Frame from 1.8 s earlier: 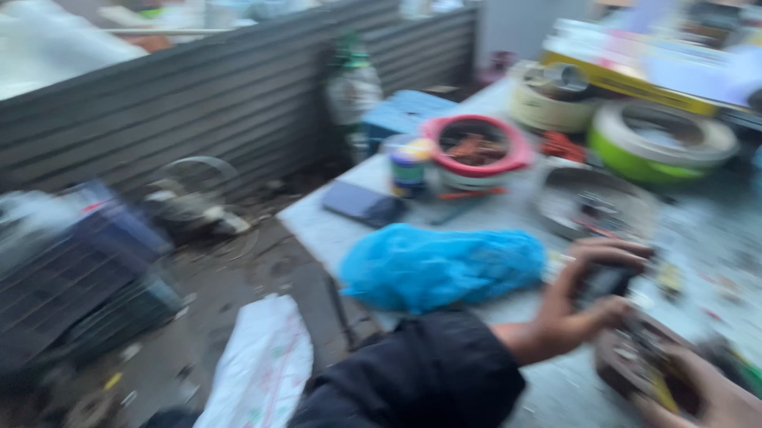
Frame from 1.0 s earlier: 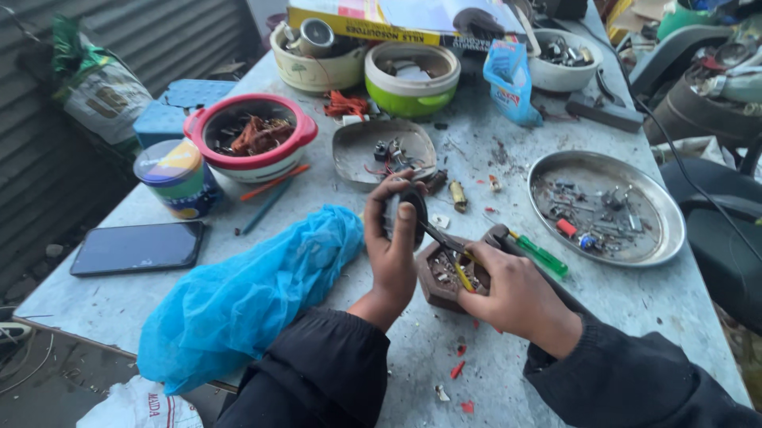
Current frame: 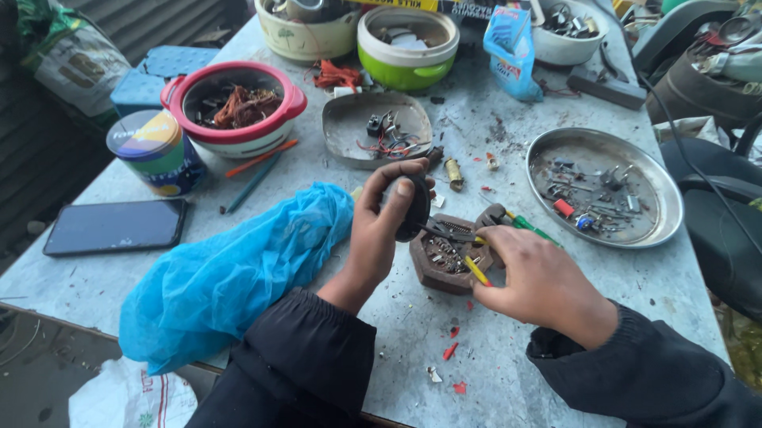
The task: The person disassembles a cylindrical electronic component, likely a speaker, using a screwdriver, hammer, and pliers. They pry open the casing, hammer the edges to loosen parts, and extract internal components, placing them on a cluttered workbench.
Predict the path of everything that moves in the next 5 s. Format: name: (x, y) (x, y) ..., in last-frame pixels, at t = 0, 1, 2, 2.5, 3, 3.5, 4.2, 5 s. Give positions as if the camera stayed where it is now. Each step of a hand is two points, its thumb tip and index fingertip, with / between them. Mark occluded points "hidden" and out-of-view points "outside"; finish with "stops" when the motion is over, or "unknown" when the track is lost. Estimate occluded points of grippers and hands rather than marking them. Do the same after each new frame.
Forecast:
round black speaker casing: (408, 206) (401, 230) (404, 230) (396, 214) (401, 217) (408, 229) (408, 209) (447, 240)
pliers with yellow and red handles: (464, 245) (454, 262) (465, 260) (464, 247) (463, 251) (458, 264) (506, 210) (522, 212)
left hand: (404, 180)/(417, 166) (358, 165)/(421, 212) (382, 176)/(423, 198) (366, 169)/(414, 184) (366, 170)/(423, 188) (382, 177)/(429, 205) (394, 186)/(409, 172) (458, 265)/(463, 216)
right hand: (476, 284)/(483, 232) (478, 294)/(464, 239) (485, 290)/(470, 247) (478, 278)/(475, 224) (480, 284)/(472, 239) (480, 286)/(472, 248) (500, 232)/(510, 189) (474, 285)/(468, 269)

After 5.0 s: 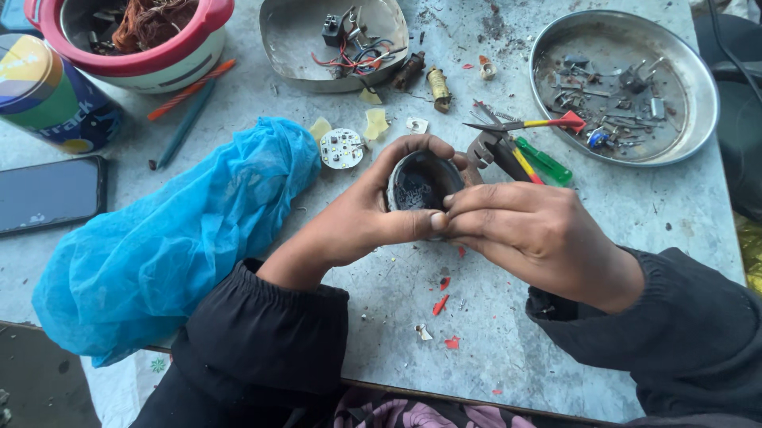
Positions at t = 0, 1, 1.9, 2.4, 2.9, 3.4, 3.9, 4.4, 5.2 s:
round black speaker casing: (424, 188) (426, 221) (353, 131) (385, 164) (413, 188) (430, 199) (441, 216) (435, 193) (418, 173)
pliers with yellow and red handles: (517, 138) (517, 138) (517, 138) (544, 130) (475, 175) (479, 175) (489, 179) (504, 173) (465, 167)
left hand: (438, 223)/(445, 152) (432, 276)/(444, 181) (299, 94)/(372, 83) (325, 121)/(418, 118) (358, 158)/(439, 154) (420, 181)/(464, 157) (449, 212)/(489, 191) (449, 211)/(476, 151) (481, 224)/(395, 126)
right hand: (461, 242)/(452, 225) (451, 233)/(451, 190) (515, 210)/(531, 131) (558, 183)/(557, 117) (492, 213)/(497, 146) (489, 211)/(493, 147) (508, 216)/(505, 155) (516, 209)/(522, 142) (456, 204)/(478, 137)

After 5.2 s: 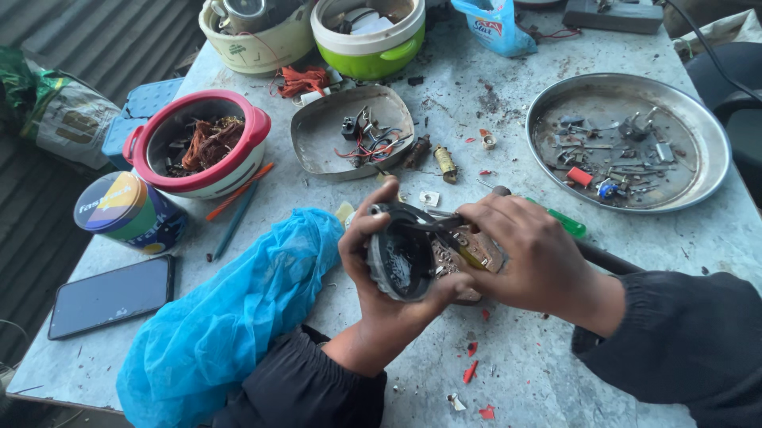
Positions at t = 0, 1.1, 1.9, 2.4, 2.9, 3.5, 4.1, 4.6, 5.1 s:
round black speaker casing: (402, 252) (398, 215) (391, 215) (401, 228) (404, 232) (412, 228) (417, 228) (417, 226) (422, 213)
pliers with yellow and red handles: (458, 235) (464, 217) (501, 166) (495, 171) stops
rusty claw hammer: (524, 212) (524, 212) (524, 212) (498, 224) (477, 276) (437, 303) (450, 307) (417, 301) (453, 292)
left hand: (465, 290)/(378, 218) (405, 240)/(390, 171) (390, 229)/(385, 178) (402, 233)/(396, 197) (399, 240)/(413, 197) (406, 237)/(430, 202) (408, 235)/(433, 197) (413, 229)/(433, 192) (412, 227)/(427, 188)
right hand: (455, 270)/(465, 209) (480, 250)/(479, 212) (497, 189)/(509, 138) (532, 244)/(535, 221) (535, 294)/(520, 247) (489, 288)/(479, 263) (493, 284)/(482, 260) (495, 288)/(470, 257) (505, 281)/(492, 255)

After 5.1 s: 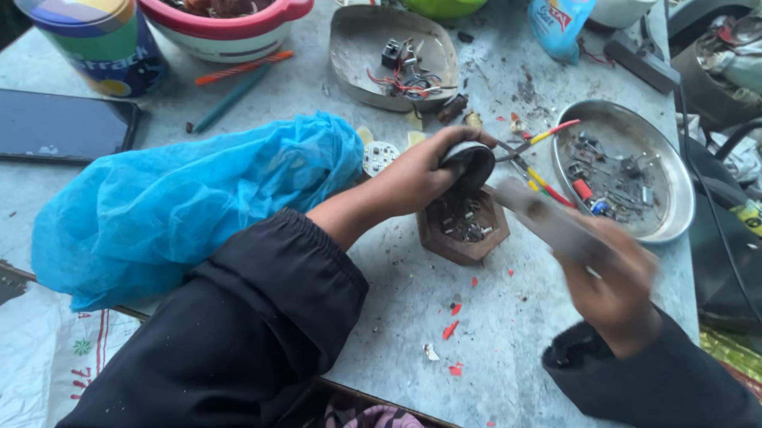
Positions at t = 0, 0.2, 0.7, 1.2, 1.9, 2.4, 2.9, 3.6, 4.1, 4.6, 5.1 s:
round black speaker casing: (467, 166) (459, 172) (448, 155) (450, 165) (458, 173) (448, 194) (464, 183) (465, 177) (468, 186) (466, 189) (465, 180)
rusty claw hammer: (557, 228) (525, 241) (551, 192) (540, 207) (577, 211) (531, 202) (538, 187) (555, 200) (622, 182) (554, 202) (583, 171)
left hand: (448, 178)/(484, 144) (451, 170)/(481, 138) (445, 162)/(478, 128) (467, 160)/(481, 129) (469, 138)/(486, 157) (463, 149)/(470, 157) (479, 179)/(482, 150) (469, 146)/(490, 148) (467, 146)/(491, 160) (464, 143)/(490, 155) (457, 147)/(485, 159)
right hand: (540, 249)/(548, 220) (532, 247)/(529, 214) (546, 233)/(556, 207) (531, 242)/(538, 217) (528, 244)/(530, 222) (520, 237)/(521, 209) (516, 239)/(518, 206) (528, 253)/(529, 221) (554, 243)/(561, 218) (537, 250)/(533, 216) (541, 238)/(538, 207)

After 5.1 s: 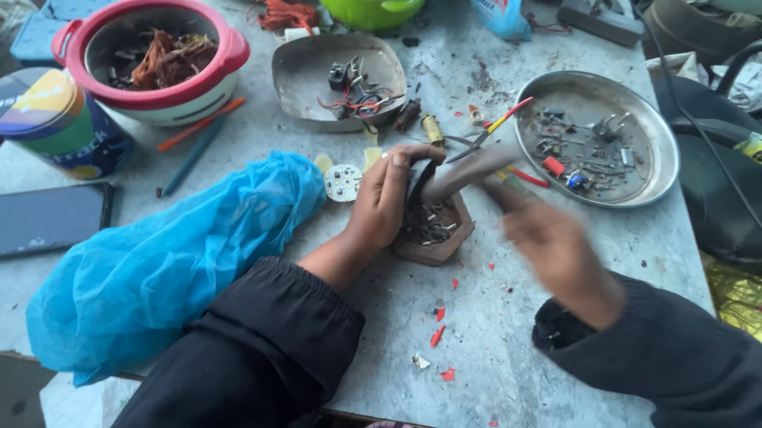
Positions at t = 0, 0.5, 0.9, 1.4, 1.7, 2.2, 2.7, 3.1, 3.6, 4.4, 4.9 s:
round black speaker casing: (418, 187) (418, 191) (430, 204) (406, 187) (415, 192) (414, 197) (415, 183) (427, 193) (417, 194) (423, 198) (413, 192)
rusty claw hammer: (479, 176) (473, 206) (463, 198) (476, 190) (453, 210) (454, 218) (520, 191) (474, 190) (501, 169) (474, 206) (529, 192)
left hand: (401, 157)/(434, 161) (398, 149)/(434, 152) (432, 208)/(435, 156) (411, 196)/(421, 145) (415, 184)/(432, 159) (404, 170)/(430, 162) (397, 163)/(423, 158) (425, 193)/(424, 156) (411, 185)/(417, 161) (398, 187)/(423, 158) (409, 189)/(416, 147)
right hand: (504, 227)/(497, 197) (488, 231)/(488, 198) (484, 232)/(481, 198) (497, 229)/(495, 194) (480, 243)/(475, 210) (488, 245)/(485, 213) (500, 229)/(494, 199) (505, 230)/(499, 193) (518, 223)/(518, 169) (516, 242)/(514, 213) (532, 237)/(538, 208)

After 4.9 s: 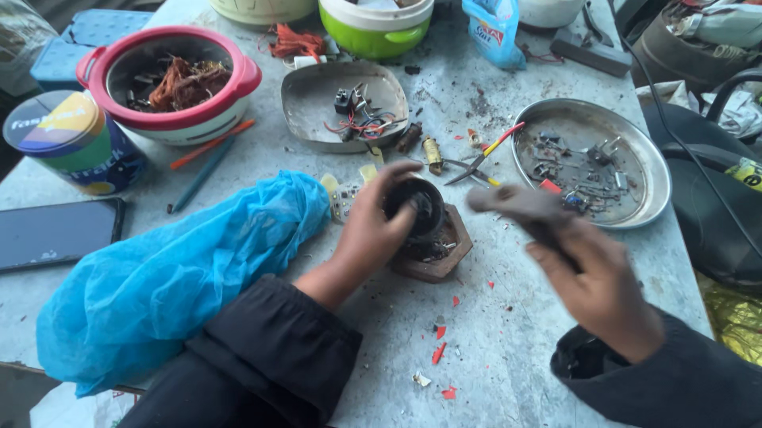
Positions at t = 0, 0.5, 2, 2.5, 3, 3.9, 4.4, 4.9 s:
round black speaker casing: (414, 209) (430, 209) (420, 210) (426, 206) (427, 201) (425, 211) (417, 209) (363, 180)
rusty claw hammer: (526, 210) (538, 186) (460, 213) (669, 179) (467, 189) (610, 195) (641, 181) (481, 214)
left hand: (411, 206)/(417, 166) (416, 210)/(412, 175) (425, 213)/(423, 184) (422, 213)/(420, 185) (423, 210)/(418, 182) (425, 215)/(429, 178) (414, 215)/(423, 180) (357, 169)/(362, 152)
right hand: (531, 253)/(536, 225) (549, 247)/(562, 193) (501, 252)/(507, 237) (526, 230)/(526, 198) (517, 237)/(520, 221) (559, 234)/(560, 202) (594, 235)/(598, 209) (502, 250)/(495, 205)

